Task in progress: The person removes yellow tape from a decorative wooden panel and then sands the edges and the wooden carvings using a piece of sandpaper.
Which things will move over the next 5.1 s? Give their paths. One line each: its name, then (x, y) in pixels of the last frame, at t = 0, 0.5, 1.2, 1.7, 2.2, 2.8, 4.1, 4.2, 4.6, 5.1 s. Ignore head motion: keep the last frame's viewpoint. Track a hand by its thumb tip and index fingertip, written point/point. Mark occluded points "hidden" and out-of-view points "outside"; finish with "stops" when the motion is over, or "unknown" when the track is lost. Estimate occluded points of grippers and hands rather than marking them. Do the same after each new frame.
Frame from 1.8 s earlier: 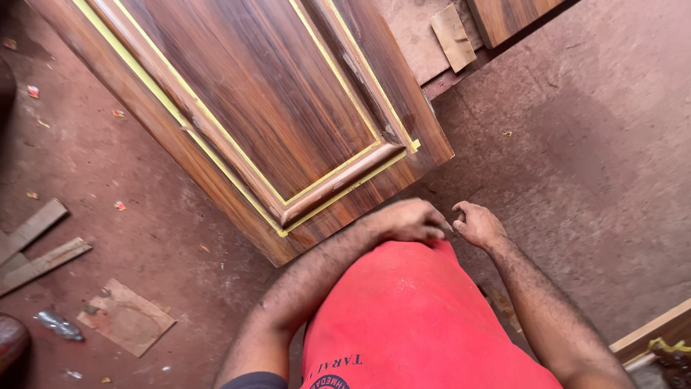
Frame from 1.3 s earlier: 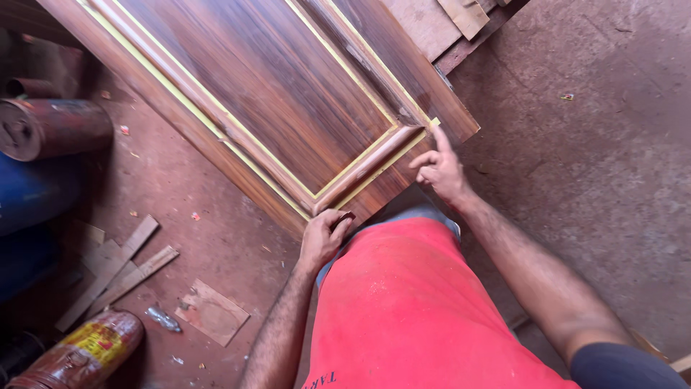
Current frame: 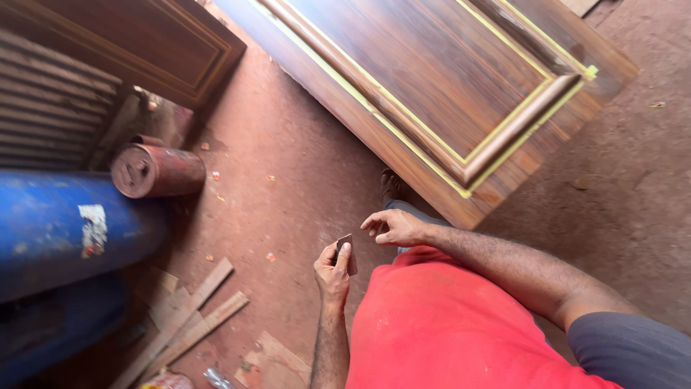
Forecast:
small folded piece of sandpaper: (345, 249) (324, 135) (381, 88) hidden hidden hidden hidden (333, 36) hidden hidden
left hand: (346, 245)/(347, 241) (328, 141)/(331, 128) outside outside outside outside unknown
right hand: (380, 240)/(364, 228) (328, 144)/(324, 129) (383, 85)/(378, 83) (317, 36)/(312, 35) (280, 2)/(277, 5) (293, 13)/(291, 17) (359, 60)/(356, 61) (338, 49)/(337, 45) (344, 62)/(343, 55) (352, 60)/(347, 56)

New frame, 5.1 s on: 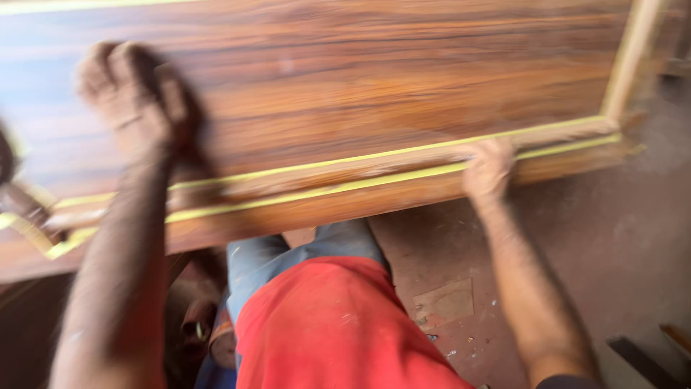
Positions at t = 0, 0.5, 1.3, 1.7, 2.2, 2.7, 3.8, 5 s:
small folded piece of sandpaper: hidden hidden hidden hidden (379, 170) (352, 186) hidden (461, 170)
left hand: (162, 79)/(138, 62) outside outside outside outside outside outside outside
right hand: (468, 153)/(452, 151) (368, 171)/(355, 173) (174, 213)/(170, 211) (310, 171)/(308, 181) (365, 171)/(352, 172) (326, 178)/(328, 172) (251, 180)/(237, 183) (455, 164)/(445, 155)

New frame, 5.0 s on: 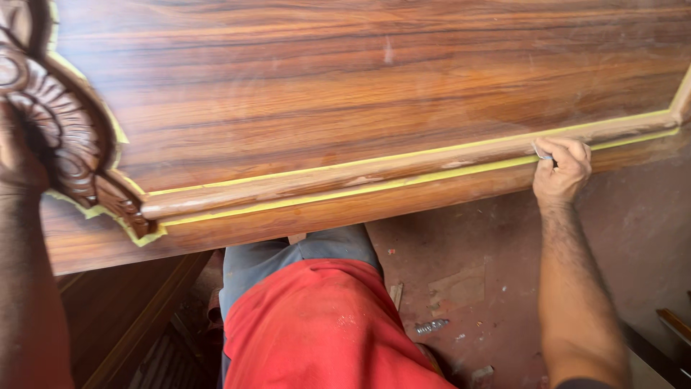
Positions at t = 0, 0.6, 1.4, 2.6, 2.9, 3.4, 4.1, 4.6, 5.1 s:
small folded piece of sandpaper: (544, 156) hidden hidden hidden hidden (176, 213) (125, 223) (140, 202) (100, 240)
left hand: outside/(28, 91) (15, 106)/outside (9, 113)/outside (12, 109)/outside (7, 108)/outside (13, 108)/outside (12, 113)/outside (5, 108)/outside (113, 247)/(120, 235)
right hand: (537, 150)/(527, 140) (196, 207)/(187, 200) (154, 212)/(136, 209) (211, 207)/(196, 203) (208, 215)/(193, 211) (180, 209)/(157, 209) (131, 217)/(120, 211) (146, 200)/(145, 200) (116, 240)/(87, 219)

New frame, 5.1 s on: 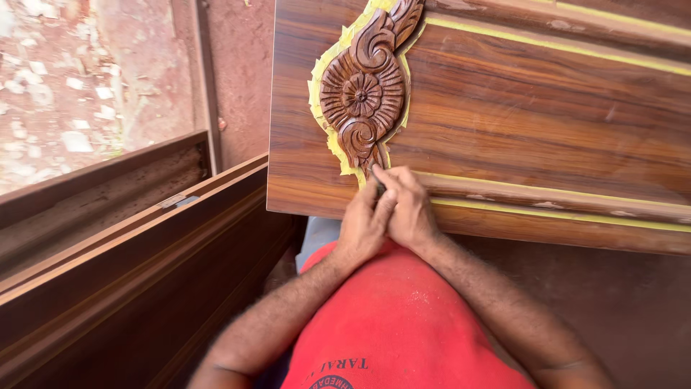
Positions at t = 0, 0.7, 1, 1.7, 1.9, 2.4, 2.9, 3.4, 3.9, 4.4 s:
small folded piece of sandpaper: (379, 186) (400, 179) (396, 180) (386, 183) (384, 184) hidden hidden hidden hidden (374, 167)
left hand: (391, 194)/(388, 187) (394, 194)/(400, 173) (396, 193)/(396, 176) (397, 183)/(391, 174) (393, 191)/(385, 192) (391, 158)/(378, 162) (390, 172)/(380, 172) (389, 172)/(380, 175) (392, 166)/(381, 171) (384, 179)/(367, 180)
right hand: (392, 190)/(382, 168) (565, 95)/(556, 84) (562, 100)/(553, 91) (557, 103)/(550, 98) (556, 104)/(551, 100) (559, 102)/(558, 96) (561, 100)/(561, 94) (554, 97)/(555, 94) stops

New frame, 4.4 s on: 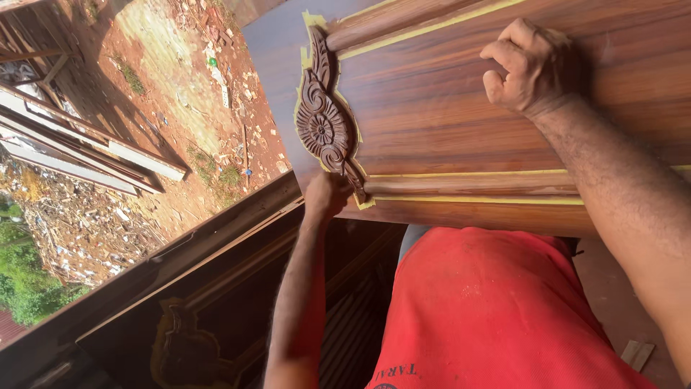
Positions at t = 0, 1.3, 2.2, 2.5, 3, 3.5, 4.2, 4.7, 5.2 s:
small folded piece of sandpaper: (344, 175) hidden hidden hidden hidden (339, 189) hidden hidden hidden
left hand: (353, 184)/(343, 186) (351, 155)/(355, 167) (359, 165)/(360, 171) (357, 165)/(357, 175) (360, 166)/(358, 180) (342, 192)/(346, 188) (362, 168)/(357, 173) (357, 171)/(354, 176) (351, 185)/(359, 166)
right hand: (503, 59)/(497, 55) (508, 61)/(502, 63) (507, 66)/(503, 70) (507, 62)/(502, 67) stops

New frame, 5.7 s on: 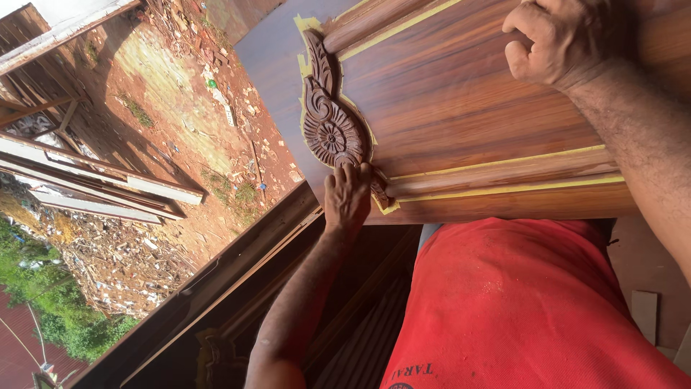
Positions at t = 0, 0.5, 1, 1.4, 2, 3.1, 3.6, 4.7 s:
left hand: (369, 178)/(367, 168) (361, 181)/(355, 181) (375, 182)/(378, 171) (369, 183)/(369, 176) (369, 184)/(375, 171) (358, 179)/(355, 180) (381, 179)/(377, 185) (371, 160)/(369, 172)

